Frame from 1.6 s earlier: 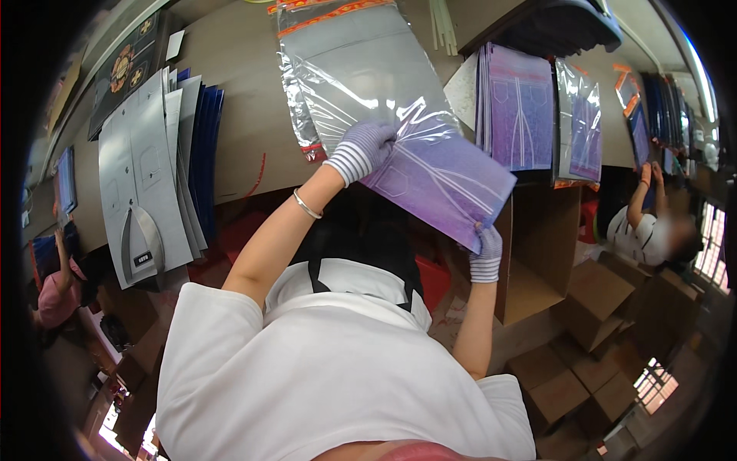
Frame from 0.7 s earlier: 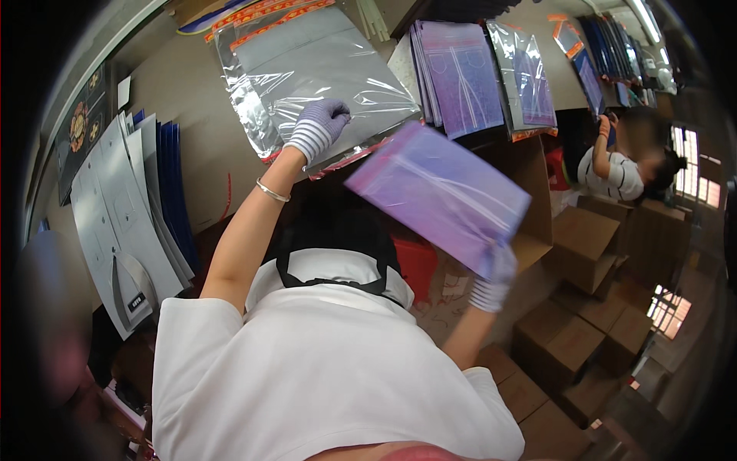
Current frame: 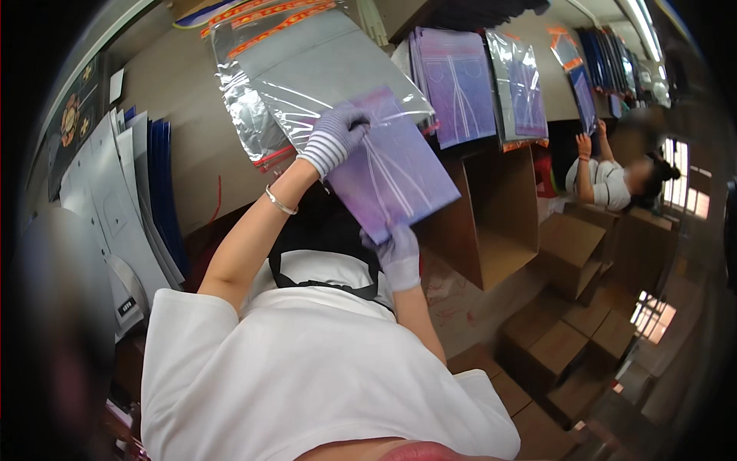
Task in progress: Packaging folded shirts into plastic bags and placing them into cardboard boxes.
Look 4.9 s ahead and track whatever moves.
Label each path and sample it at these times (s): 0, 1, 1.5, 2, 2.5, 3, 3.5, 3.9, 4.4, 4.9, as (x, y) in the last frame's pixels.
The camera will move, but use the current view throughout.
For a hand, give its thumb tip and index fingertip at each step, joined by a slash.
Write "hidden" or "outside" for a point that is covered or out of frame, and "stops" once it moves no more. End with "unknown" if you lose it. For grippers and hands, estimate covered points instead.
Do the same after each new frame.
clear bag containing a grey paper shirt: (328, 86) (320, 114) (313, 120) (304, 100) (347, 94) (562, 72) (511, 75) (519, 90) stops
purple folded paper trousers: (389, 167) (333, 86) (327, 93) (318, 74) (346, 70) (564, 73) hidden hidden hidden hidden
grey folded paper shirt: (109, 225) (109, 225) (109, 225) (109, 225) (109, 225) (109, 225) (109, 225) (98, 242) (314, 153) (476, 152)
clear plastic bag with orange header: (242, 109) (242, 109) (242, 109) (242, 109) (242, 109) (242, 109) (242, 109) (242, 109) (242, 109) (291, 83)
left hand: (365, 126)/(366, 120) (287, 187)/(296, 187) (274, 192)/(290, 197) (207, 185)/(228, 164) (223, 174)/(240, 160) (213, 178)/(230, 165) (185, 190)/(173, 183) (133, 227)/(123, 224) (254, 207)/(251, 208) (309, 141)/(308, 138)
right hand: (390, 216)/(379, 215) (302, 195)/(297, 185) (499, 217)/(504, 213) (369, 133)/(363, 130) (393, 94)/(397, 82) (559, 110)/(562, 106) (498, 88)/(503, 85) (474, 81)/(478, 72) (467, 140)/(453, 113) (500, 238)/(513, 226)

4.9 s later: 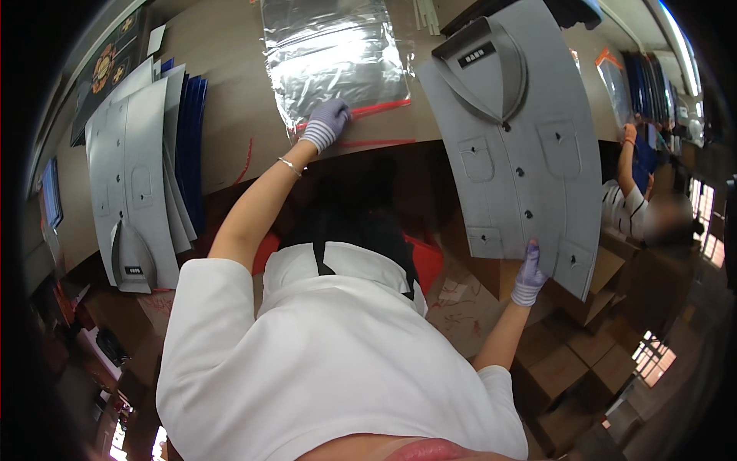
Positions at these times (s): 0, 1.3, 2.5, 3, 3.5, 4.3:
grey folded paper shirt: (518, 150) (445, 201) (408, 168) (409, 167) (408, 140) (388, 134)
clear plastic bag with orange header: (336, 55) (302, 53) (314, 40) (328, 32) (350, 33) (354, 36)
left hand: (347, 116)/(347, 113) (331, 78)/(329, 76) (259, 138)/(256, 133) (277, 129)/(274, 125) (299, 81)/(302, 80) (304, 87)/(303, 84)
right hand: (530, 242)/(545, 232) (519, 239)/(519, 226) (439, 202)/(435, 195) (432, 208)/(428, 202) (415, 204)/(411, 197) (430, 73)/(433, 74)

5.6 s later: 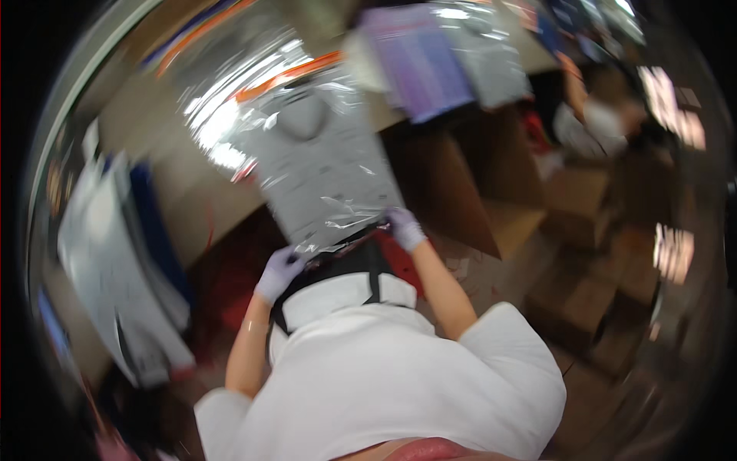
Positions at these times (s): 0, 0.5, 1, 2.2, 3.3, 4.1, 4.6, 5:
grey folded paper shirt: (320, 164) (278, 103) (272, 120) (255, 140) (259, 159) (245, 160) (250, 148) (246, 156)
clear plastic bag with orange header: (317, 156) (278, 103) (272, 120) (255, 140) (259, 159) (245, 160) (250, 148) (246, 156)
purple folded paper trousers: (417, 60) (417, 60) (415, 61) (305, 151) (250, 136) (241, 138) (248, 125) (246, 141)
left hand: (303, 260)/(306, 257) (245, 163)/(261, 157) (247, 166)/(237, 173) (293, 164)/(294, 156) (258, 234)/(264, 233) (201, 233)/(219, 207) (249, 210)/(248, 200) (256, 205)/(255, 193)
right hand: (388, 206)/(384, 212) (341, 174)/(333, 168) (429, 98)/(421, 120) (330, 181)/(325, 183) (318, 198)/(314, 192) (319, 156)/(312, 161) (400, 254)/(404, 247) (341, 164)/(342, 162)

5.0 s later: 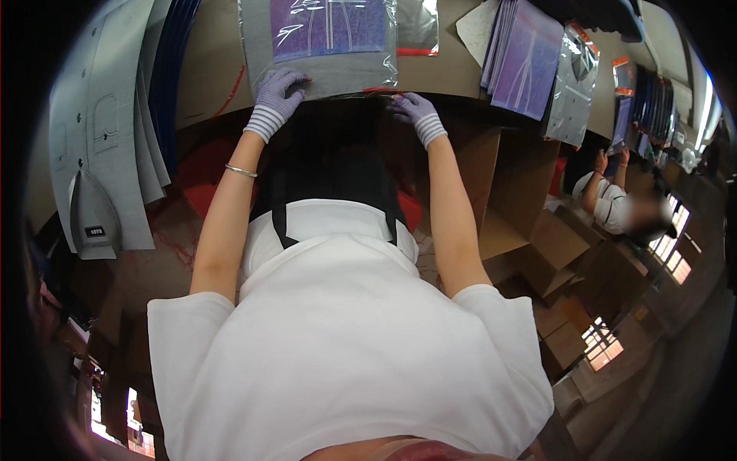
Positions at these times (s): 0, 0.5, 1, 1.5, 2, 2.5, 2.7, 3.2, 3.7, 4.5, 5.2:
grey folded paper shirt: (320, 37) (319, 39) (317, 46) (319, 52) (315, 47) (309, 40) (304, 33) (362, 9) (607, 174) (583, 92) (583, 92)
clear plastic bag with orange header: (320, 37) (319, 39) (317, 46) (319, 52) (315, 47) (309, 40) (304, 33) (362, 9) (606, 172) (583, 92) (583, 92)
purple folded paper trousers: (329, 23) (329, 25) (327, 31) (328, 37) (320, 34) (316, 28) (313, 17) outside (616, 185) (590, 96) (590, 96)
grey folded paper shirt: (98, 133) (98, 133) (98, 133) (98, 133) (98, 133) (98, 133) (98, 133) (98, 133) (98, 133) (91, 129) (520, 83)
clear plastic bag with orange header: (418, 25) (418, 25) (418, 25) (418, 25) (418, 25) (418, 25) (418, 25) (418, 25) (418, 25) (418, 25) outside
left hand: (299, 90)/(306, 78) (296, 84)/(304, 75) (294, 81)/(301, 73) (296, 81)/(303, 73) (313, 89)/(303, 75) (308, 84)/(302, 77) (306, 83)/(297, 76) (256, 79)/(267, 82) (324, 81)/(327, 86) (132, 80)/(110, 84) (356, 51)/(357, 44)
right hand: (403, 100)/(402, 98) (397, 106)/(407, 93) (401, 121)/(407, 104) (403, 100)/(405, 91) (392, 73)/(402, 67) (393, 48)/(387, 53) (423, 24)/(413, 27) (416, 43)/(416, 30) (654, 189)/(651, 174) (520, 27)/(515, 22) (525, 162)/(533, 156)

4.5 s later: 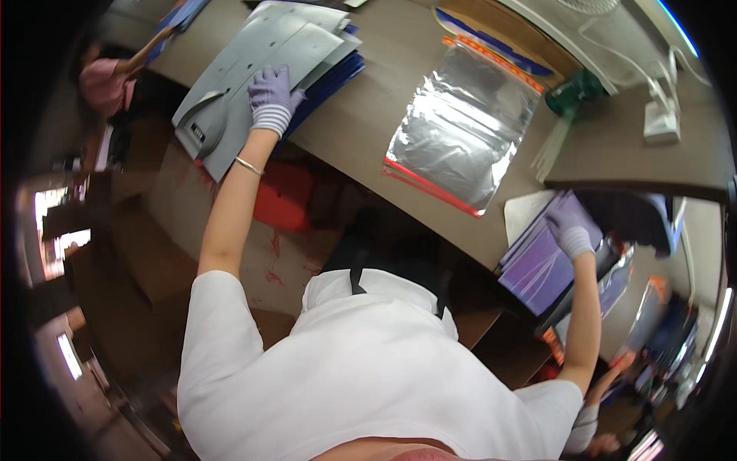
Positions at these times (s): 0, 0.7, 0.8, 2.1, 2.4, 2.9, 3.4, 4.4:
grey folded paper shirt: (253, 86) (517, 264) (513, 262) (494, 302) (468, 273) (469, 311) (416, 264) (437, 251)
clear plastic bag with orange header: (466, 127) (455, 139) (456, 139) (453, 138) (449, 130) (459, 134) (460, 139) (471, 130)
left hand: (291, 87)/(280, 75) (423, 184)/(427, 179) (424, 182)/(427, 177) (437, 158)/(438, 157) (439, 163)/(440, 164) (451, 123)/(452, 120) (434, 161)/(438, 156) (394, 163)/(398, 162)
right hand: (550, 221)/(549, 215) (490, 331)/(501, 330) (486, 333)/(497, 333) (455, 372)/(471, 377) (432, 355)/(449, 357) (462, 385)/(470, 381) (445, 324)/(455, 316) (429, 300)/(426, 297)

